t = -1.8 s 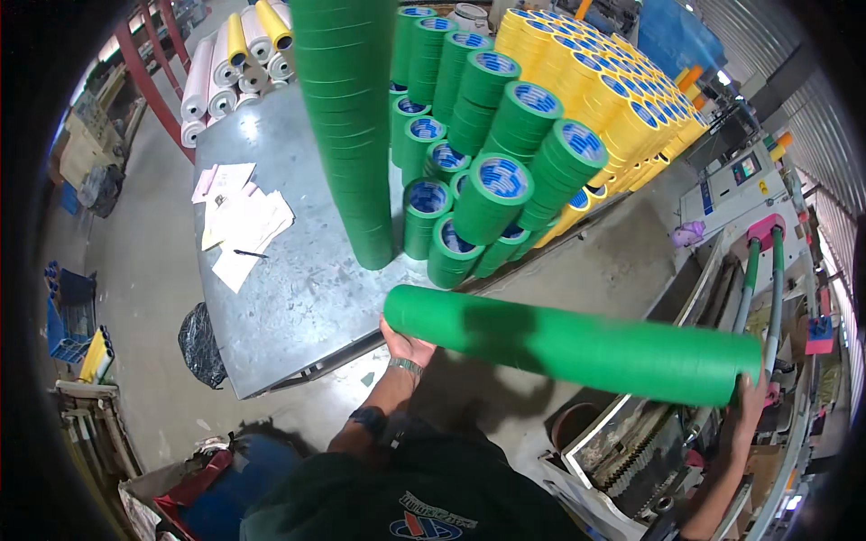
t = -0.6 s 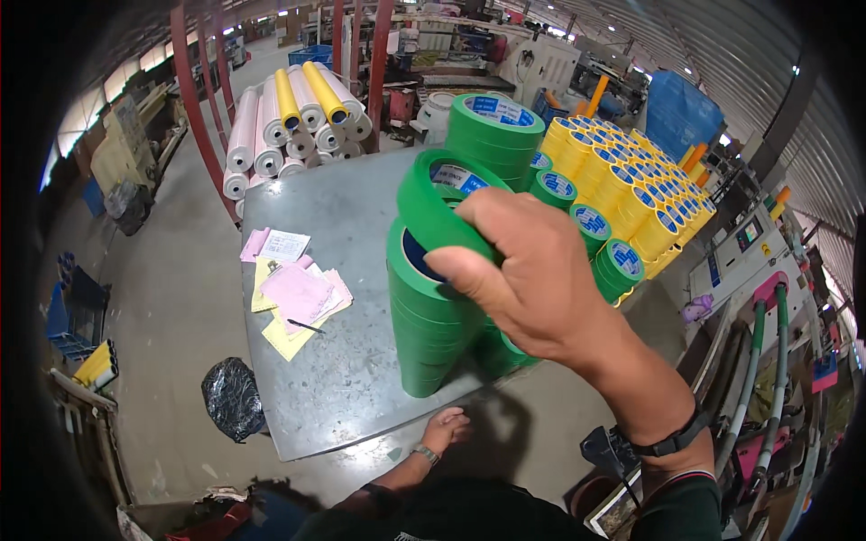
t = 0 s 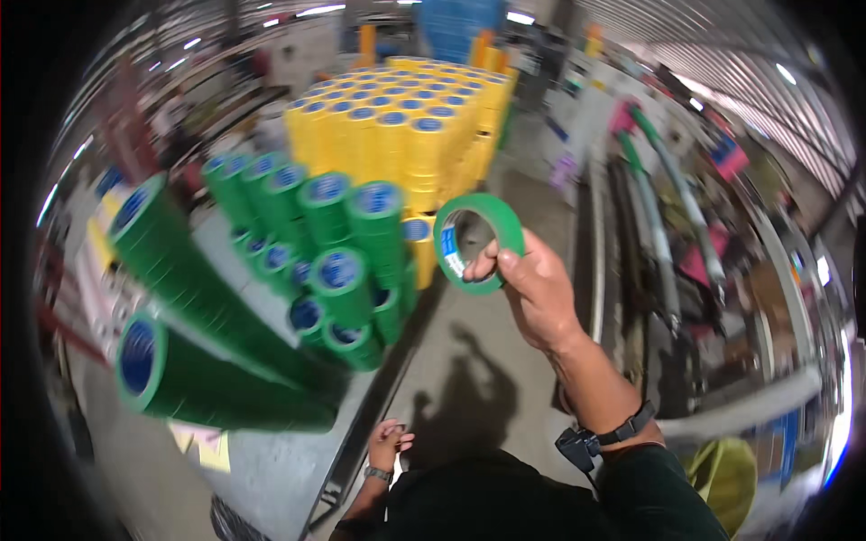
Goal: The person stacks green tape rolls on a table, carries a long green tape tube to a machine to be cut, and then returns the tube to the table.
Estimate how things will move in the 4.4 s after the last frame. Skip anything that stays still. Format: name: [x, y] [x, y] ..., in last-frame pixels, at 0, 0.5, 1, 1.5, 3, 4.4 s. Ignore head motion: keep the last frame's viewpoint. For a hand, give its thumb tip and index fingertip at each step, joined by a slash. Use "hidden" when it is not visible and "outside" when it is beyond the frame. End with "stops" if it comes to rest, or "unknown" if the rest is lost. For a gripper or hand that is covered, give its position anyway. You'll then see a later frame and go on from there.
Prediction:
green tape roll: [478, 243] [662, 440] [753, 469] hidden hidden hidden
long green tape tube: [641, 124] [641, 124] [641, 124] [641, 124] [641, 124] [645, 164]
left hand: [399, 428]/[396, 421] [473, 378]/[473, 374] [467, 337]/[468, 343] [505, 253]/[501, 257] [619, 122]/[623, 132] [636, 131]/[638, 132]
right hand: [509, 253]/[491, 253] [652, 446]/[649, 446] [649, 380]/[652, 378] [666, 248]/[672, 243] [668, 179]/[682, 181] [667, 172]/[680, 171]

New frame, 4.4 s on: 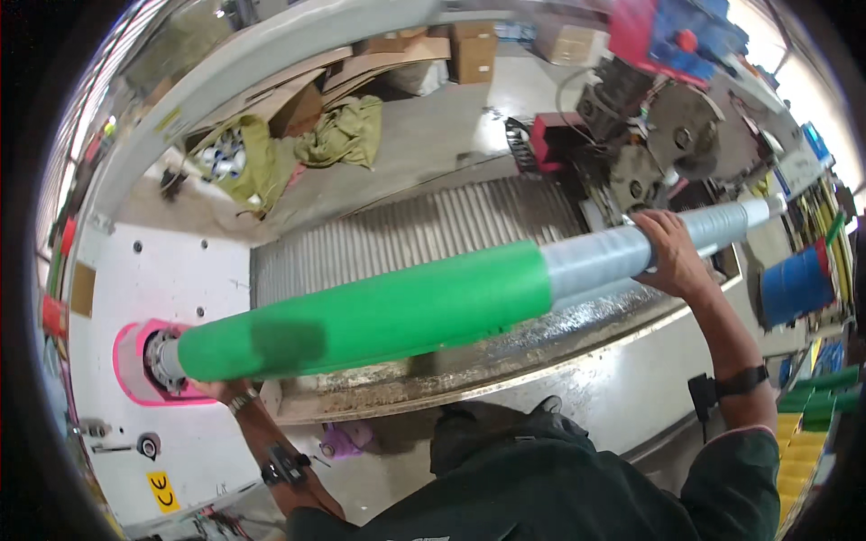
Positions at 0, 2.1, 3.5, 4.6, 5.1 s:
long green tape tube: [372, 318] [765, 200] [814, 319] [847, 357] [766, 434]
green tape roll with protruding cardboard core: hidden [787, 212] [835, 280] [850, 367] [837, 347]
left hand: [202, 356]/[196, 346] [748, 205]/[735, 193] [835, 274]/[832, 278] [851, 363]/[850, 374] [839, 342]/[838, 356]
right hand: [641, 270]/[638, 218] [782, 202]/[778, 190] [799, 370]/[796, 372] [774, 353]/[771, 360] [782, 326]/[778, 333]

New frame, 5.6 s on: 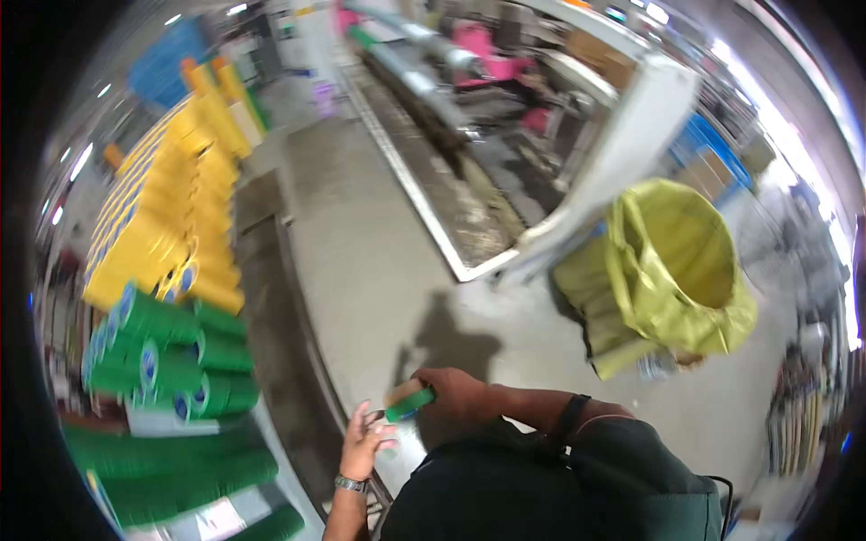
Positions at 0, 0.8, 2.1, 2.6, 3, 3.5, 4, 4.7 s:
long green tape tube: [360, 38] [360, 38] [360, 38] [360, 38] [360, 38] [360, 43] [377, 57] [415, 90]
left hand: [378, 425]/[365, 403] [322, 258]/[323, 256] [290, 96]/[291, 99] [311, 58]/[318, 65] [340, 40]/[346, 48] [351, 37]/[357, 41] [360, 48]/[366, 51] [393, 62]/[400, 73]
right hand: [430, 408]/[419, 380] [458, 246]/[458, 243] [406, 34]/[412, 18] [387, 27]/[398, 16] [383, 26]/[395, 16] [379, 26]/[392, 17] [374, 23]/[388, 14] [385, 70]/[399, 68]

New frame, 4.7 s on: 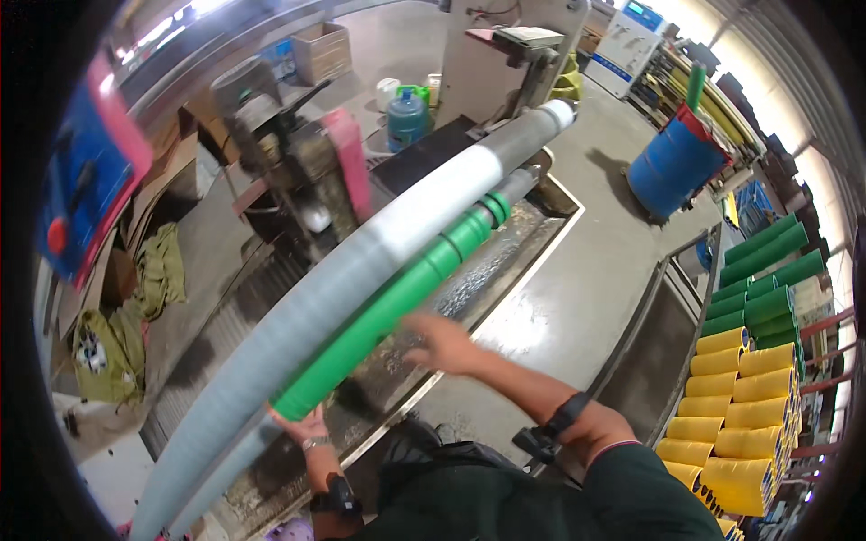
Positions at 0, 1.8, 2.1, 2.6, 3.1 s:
long green tape tube: [392, 308] [611, 142] [646, 161] [687, 188] [707, 180]
left hand: [266, 411]/[280, 393] [545, 127]/[536, 130] [587, 97]/[586, 103] [682, 109]/[679, 116] [724, 115]/[722, 122]
right hand: [410, 359]/[403, 322] [660, 132]/[655, 136] [704, 186]/[699, 189] [724, 253]/[719, 252] [723, 247]/[720, 244]

